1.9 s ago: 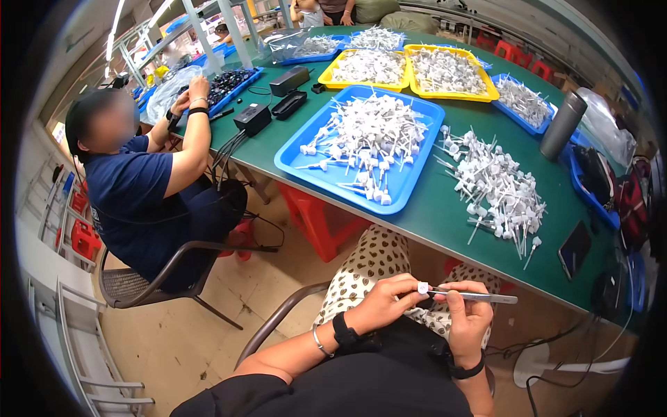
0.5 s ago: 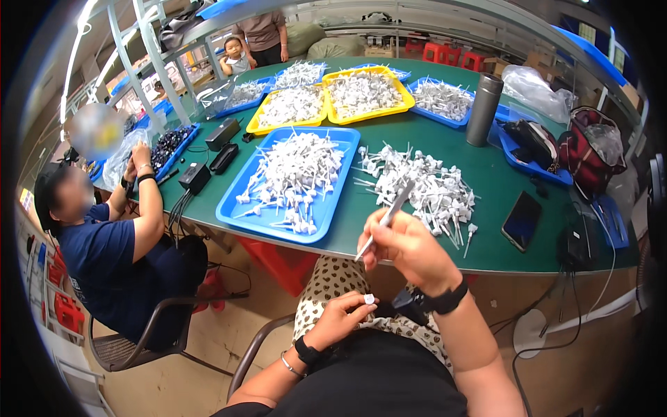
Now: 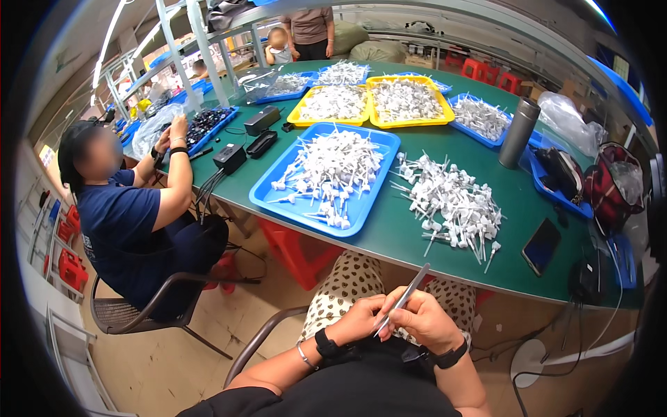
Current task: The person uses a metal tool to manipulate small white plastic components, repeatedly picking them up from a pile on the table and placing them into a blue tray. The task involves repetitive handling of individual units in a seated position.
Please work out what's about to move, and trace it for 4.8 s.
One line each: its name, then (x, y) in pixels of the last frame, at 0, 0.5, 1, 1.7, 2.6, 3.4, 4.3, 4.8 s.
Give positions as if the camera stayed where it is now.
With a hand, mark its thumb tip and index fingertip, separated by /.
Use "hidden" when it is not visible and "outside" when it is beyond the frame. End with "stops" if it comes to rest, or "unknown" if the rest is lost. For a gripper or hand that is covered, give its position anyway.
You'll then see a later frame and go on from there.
metal tweezers: (402, 299) (437, 286) (425, 296) (427, 292) (431, 291) (424, 291) (433, 289) (430, 289)
left hand: (394, 315)/(395, 315) (388, 301)/(392, 293) (387, 302)/(391, 293) (388, 303)/(393, 294) (385, 303)/(395, 295) (386, 304)/(394, 299) (384, 294)/(395, 287) (387, 298)/(396, 293)
right hand: (391, 312)/(383, 309) (414, 287)/(414, 279) (397, 294)/(399, 288) (398, 291)/(399, 289) (404, 291)/(407, 285) (400, 292)/(399, 288) (414, 289)/(413, 278) (407, 290)/(407, 279)

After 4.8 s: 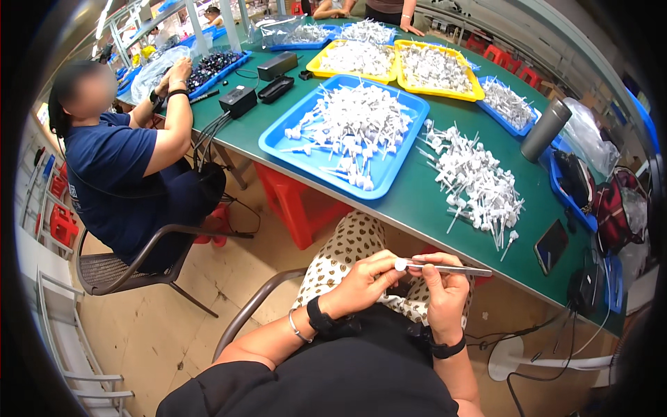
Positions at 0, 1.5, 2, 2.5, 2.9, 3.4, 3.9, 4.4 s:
metal tweezers: (449, 269) (447, 270) (447, 271) (472, 270) (501, 270) (504, 272) (493, 272) (458, 277)
white plastic stemmed component: (400, 265) (401, 268) (401, 270) (348, 148) hidden hidden hidden hidden
white plastic stemmed component: hidden hidden hidden hidden hidden hidden (420, 209) (408, 269)
left hand: (401, 272)/(410, 268) (401, 274)/(410, 268) (401, 276)/(410, 270) (353, 167)/(351, 147) (436, 185)/(446, 169) (439, 188)/(436, 189) (425, 222)/(427, 221) (409, 275)/(415, 268)
right hand: (427, 267)/(427, 255) (426, 267)/(424, 258) (425, 269)/(422, 261) (459, 266)/(457, 258) (491, 265)/(488, 256) (493, 265)/(491, 258) (482, 268)/(479, 258) (437, 274)/(438, 261)

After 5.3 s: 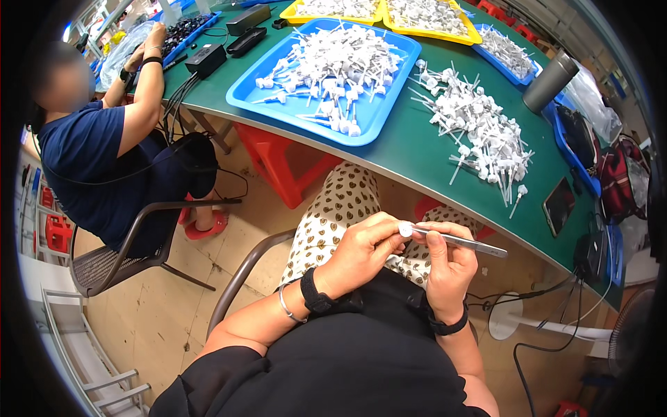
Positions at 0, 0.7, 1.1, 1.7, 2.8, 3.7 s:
right hand: (432, 234)/(433, 225) (431, 234)/(431, 227) (430, 233)/(430, 228) (440, 237)/(444, 226) (428, 239)/(430, 229) (423, 238)/(423, 234)

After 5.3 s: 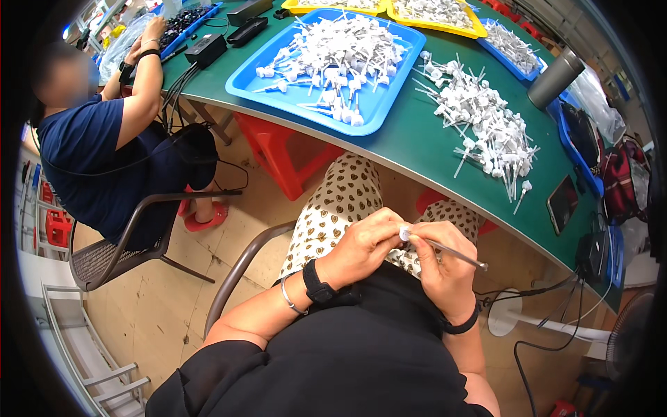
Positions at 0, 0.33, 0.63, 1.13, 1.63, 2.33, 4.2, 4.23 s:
metal tweezers: (449, 250) (467, 237) (459, 238) (497, 238) (512, 243) (500, 236) (466, 242) (466, 242)
white plastic stemmed component: hidden hidden hidden hidden hidden (440, 182) (411, 232) (411, 232)
left hand: (403, 235)/(414, 225) (403, 229)/(414, 220) (401, 230)/(413, 218) (308, 62)/(298, 29) (470, 161)/(467, 158) (440, 191)/(444, 182) (407, 235)/(409, 229) (407, 235)/(410, 229)
right hand: (417, 235)/(421, 230) (437, 231)/(441, 218) (430, 233)/(434, 219) (478, 230)/(481, 218) (496, 232)/(499, 221) (488, 227)/(487, 215) (436, 233)/(437, 227) (437, 234)/(438, 227)

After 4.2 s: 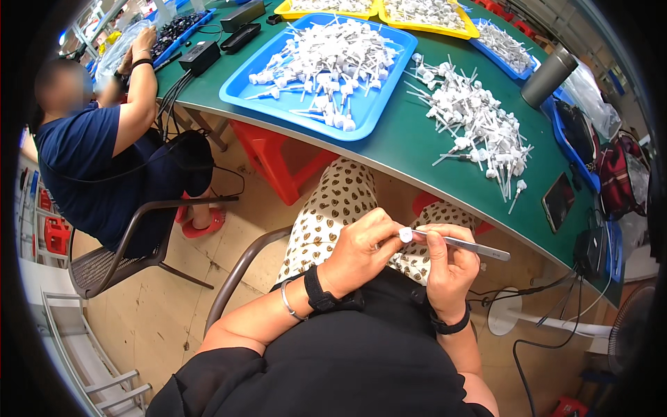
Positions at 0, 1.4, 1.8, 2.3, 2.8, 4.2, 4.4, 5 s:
metal tweezers: (461, 243) (460, 239) (461, 239) (462, 238) (458, 244) (456, 247) (446, 255) (481, 233)
white plastic stemmed component: (405, 235) (403, 237) (404, 238) (404, 238) (404, 240) (404, 240) (402, 243) (389, 218)
left hand: (402, 237)/(405, 232) (405, 243)/(406, 236) (402, 243)/(406, 236) (400, 242)/(403, 235) (401, 243)/(405, 236) (403, 245)/(406, 238) (402, 245)/(405, 238) (391, 221)/(398, 215)
right hand: (431, 236)/(432, 229) (430, 237)/(429, 228) (429, 235)/(429, 228) (431, 234)/(430, 228) (422, 237)/(422, 234) (417, 239)/(420, 236) (410, 243)/(413, 239) (462, 227)/(460, 216)

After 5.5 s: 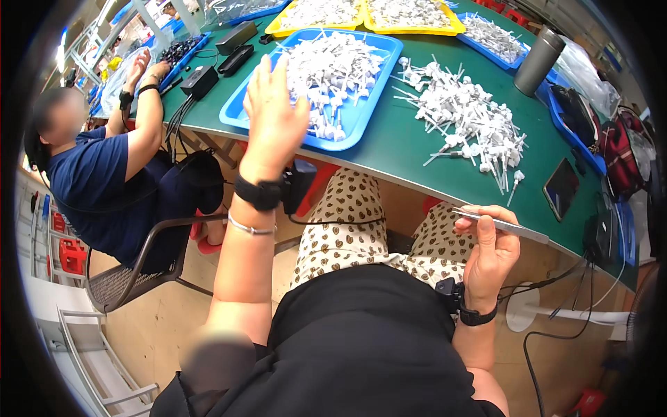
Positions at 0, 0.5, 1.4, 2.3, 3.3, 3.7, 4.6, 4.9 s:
metal tweezers: (500, 224) (513, 225) (463, 237) (462, 236) (462, 236) (455, 242) (458, 233) (458, 233)
left hand: (308, 95)/(295, 59) (457, 147)/(453, 143) (403, 236)/(409, 229) stops
right hand: (484, 217)/(482, 208) (497, 217)/(496, 209) (433, 233)/(433, 221) (430, 230)/(429, 224) (430, 230)/(430, 226) (422, 235)/(422, 230) (428, 230)/(428, 224) (427, 230)/(427, 223)

